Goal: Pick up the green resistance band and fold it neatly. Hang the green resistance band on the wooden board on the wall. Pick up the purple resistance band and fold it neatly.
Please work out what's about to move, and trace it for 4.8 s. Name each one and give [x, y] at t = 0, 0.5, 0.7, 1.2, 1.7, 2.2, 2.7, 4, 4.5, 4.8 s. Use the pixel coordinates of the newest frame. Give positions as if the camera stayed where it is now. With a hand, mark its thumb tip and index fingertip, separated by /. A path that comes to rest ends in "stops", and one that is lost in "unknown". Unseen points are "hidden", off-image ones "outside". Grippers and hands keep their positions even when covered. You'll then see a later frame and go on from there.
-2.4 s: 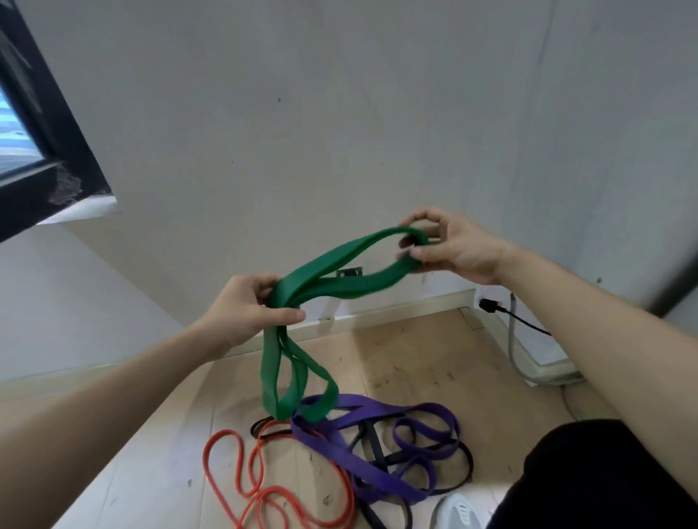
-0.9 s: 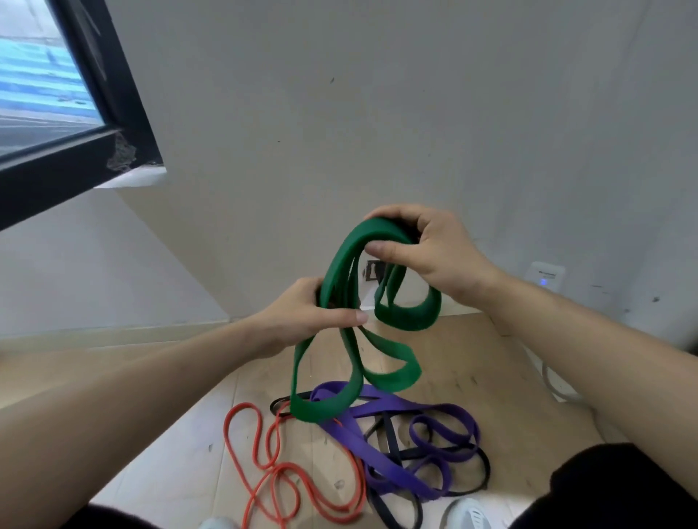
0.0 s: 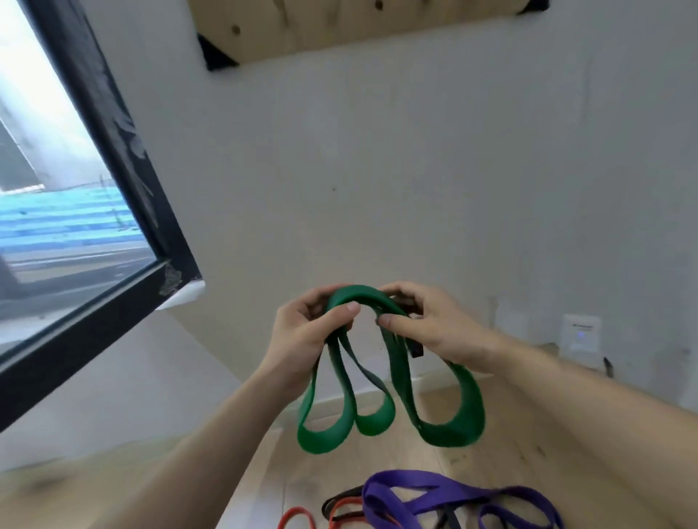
green resistance band: [376, 360] [345, 149] [321, 87] [286, 71] [282, 74] [284, 78] [306, 192] stops
purple resistance band: [447, 497] [447, 497] [447, 497] [447, 497] [447, 497] [447, 497] [447, 497] [448, 513] [400, 449] [384, 433]
left hand: [355, 310]/[354, 294] [329, 118]/[321, 108] [291, 23]/[282, 19] outside [268, 56]/[262, 12] [283, 92]/[269, 41] [329, 316]/[326, 311] [392, 477]/[390, 476] [315, 305]/[313, 306] [275, 288]/[275, 290]
right hand: [379, 318]/[370, 299] [357, 120]/[356, 104] [319, 30]/[315, 19] [296, 32]/outside [319, 68]/[290, 17] [299, 95]/[295, 41] [368, 297]/[366, 290] outside outside [443, 455]/[437, 452]

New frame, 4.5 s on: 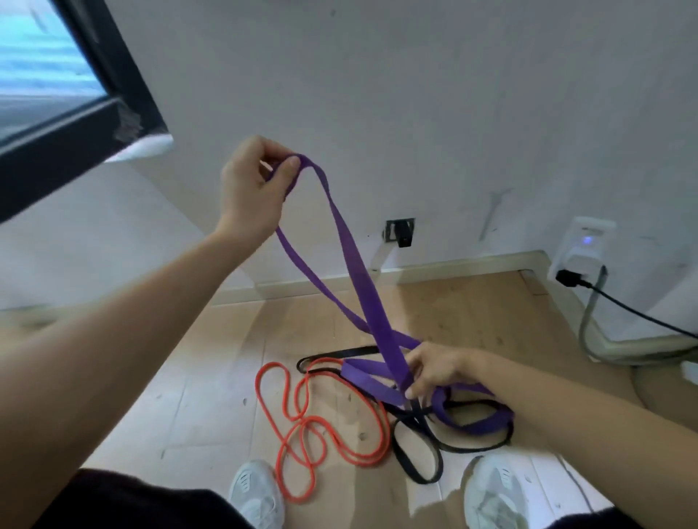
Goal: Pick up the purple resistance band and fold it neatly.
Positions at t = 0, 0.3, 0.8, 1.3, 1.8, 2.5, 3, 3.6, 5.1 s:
purple resistance band: [371, 316] [354, 296] [352, 287] [391, 328] [389, 321] [381, 306] [369, 305] [353, 320] [339, 281]
left hand: [294, 159]/[291, 160] [243, 129]/[243, 129] [257, 267]/[254, 262] [306, 302]/[305, 295] [348, 264]/[348, 244] [404, 253]/[400, 233] [369, 231]/[368, 226] [372, 260]/[370, 242] [345, 197]/[349, 188]
right hand: [408, 398]/[403, 390] [413, 332]/[407, 329] [426, 182]/[419, 175] [437, 212]/[424, 212] [429, 197]/[420, 184] [413, 143]/[402, 126] [453, 220]/[439, 203] [376, 251]/[379, 242] [374, 242]/[369, 213]

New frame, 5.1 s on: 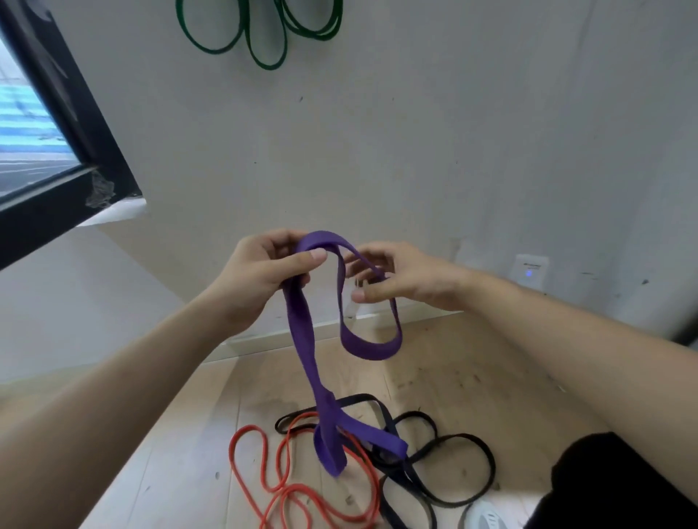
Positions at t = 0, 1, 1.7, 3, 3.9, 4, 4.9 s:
purple resistance band: [327, 344] [347, 336] [339, 339] [352, 324] [326, 348] [324, 350] [340, 325]
left hand: [323, 259]/[325, 249] [335, 317]/[332, 304] [328, 293]/[323, 282] [339, 327]/[332, 313] [329, 289]/[324, 274] [332, 295]/[325, 280] [310, 277]/[306, 273]
right hand: [351, 298]/[344, 269] [349, 243]/[346, 233] [391, 302]/[381, 285] [367, 220]/[363, 210] [342, 306]/[334, 288] [331, 298]/[327, 279] [376, 268]/[371, 254]

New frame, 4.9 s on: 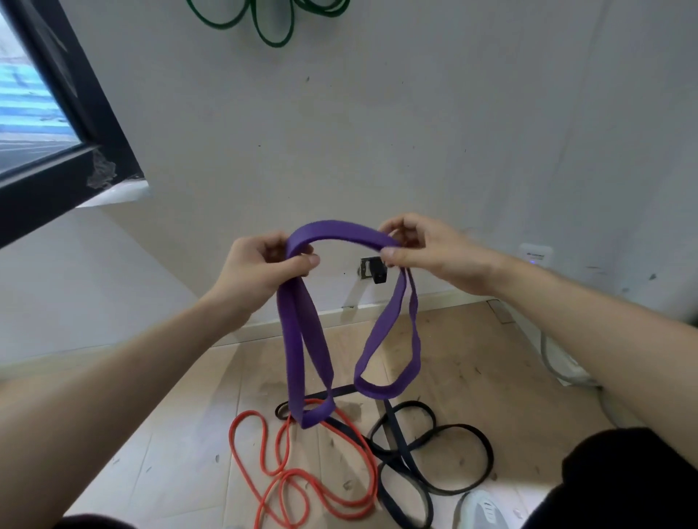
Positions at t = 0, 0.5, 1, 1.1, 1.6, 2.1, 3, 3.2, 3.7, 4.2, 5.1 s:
purple resistance band: [344, 311] [341, 356] [365, 295] [368, 294] [367, 330] [360, 327] [361, 332] [359, 334] [361, 344] [377, 340] [379, 329]
left hand: [314, 261]/[310, 258] [331, 296]/[329, 282] [310, 312]/[312, 300] [305, 303]/[312, 289] [331, 266]/[334, 256] [325, 313]/[330, 297] [323, 250]/[327, 276] [323, 251]/[323, 276] [336, 270]/[335, 271] [326, 334]/[333, 318] [306, 327]/[310, 308]
right hand: [381, 254]/[377, 240] [348, 270]/[342, 253] [385, 216]/[380, 200] [390, 216]/[388, 200] [357, 275]/[349, 239] [355, 252]/[350, 235] [389, 311]/[376, 299] [383, 318]/[375, 306] [342, 283]/[327, 259] [364, 255]/[357, 243] [400, 263]/[394, 255]

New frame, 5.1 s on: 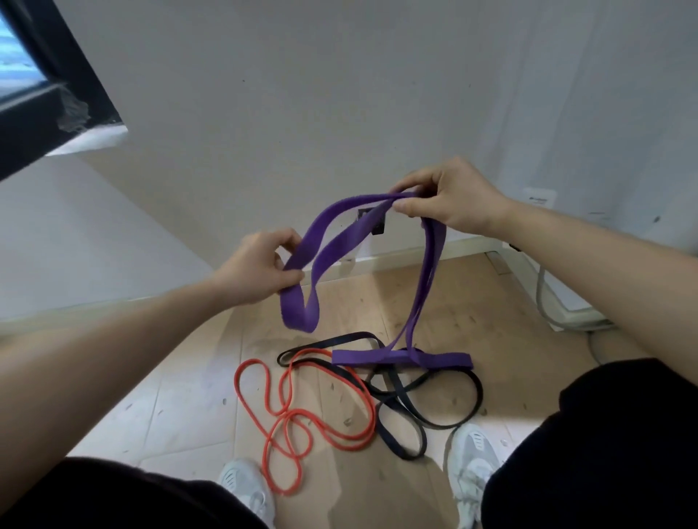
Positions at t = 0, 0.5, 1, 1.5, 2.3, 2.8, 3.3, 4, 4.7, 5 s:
purple resistance band: [376, 273] [383, 276] [370, 304] [348, 280] [358, 269] [363, 292] [330, 262] [349, 288] [333, 255] [350, 244]
left hand: [302, 273]/[306, 254] [294, 271]/[294, 251] [358, 271]/[349, 230] [344, 215]/[334, 205] [298, 270]/[299, 249] [359, 232]/[352, 217] [318, 185]/[312, 181] [335, 212]/[338, 191] [362, 271]/[352, 250] [362, 275]/[349, 251]
right hand: [397, 204]/[391, 196] [402, 217]/[396, 212] [361, 240]/[350, 223] [361, 282]/[353, 263] [376, 214]/[365, 188] [352, 232]/[346, 196] [360, 226]/[356, 211] [347, 216]/[332, 175] [359, 147]/[347, 124] [399, 118]/[389, 97]

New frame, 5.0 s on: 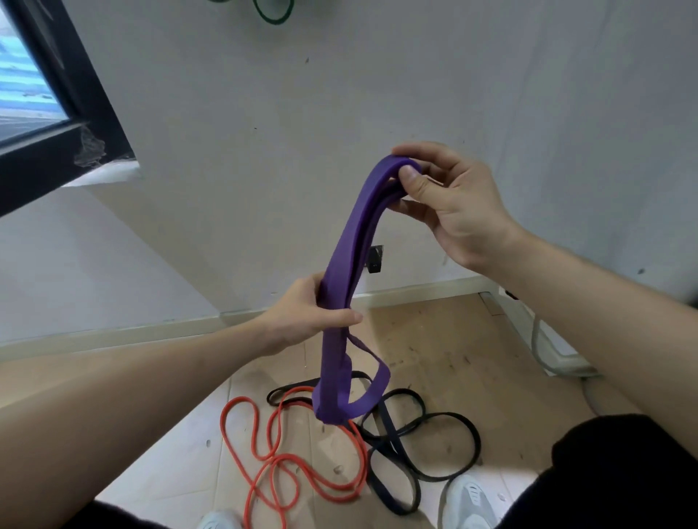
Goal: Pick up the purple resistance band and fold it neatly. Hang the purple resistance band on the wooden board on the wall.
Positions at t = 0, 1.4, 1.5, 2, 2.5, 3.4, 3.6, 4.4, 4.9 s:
purple resistance band: [351, 289] [359, 310] [363, 311] [363, 293] [377, 297] [371, 285] [363, 279] [361, 272] [361, 72]
left hand: [361, 318]/[348, 294] [324, 329]/[327, 309] [317, 321]/[321, 305] [298, 317]/[304, 302] [320, 323]/[325, 304] [371, 298]/[368, 276] [358, 282]/[354, 260] [354, 215]/[352, 196] outside
right hand: [402, 177]/[393, 158] [375, 296]/[377, 282] [377, 291]/[381, 276] [389, 268]/[389, 261] [396, 253]/[391, 247] [404, 215]/[397, 208] [430, 226]/[418, 225] [368, 220]/[366, 190] outside

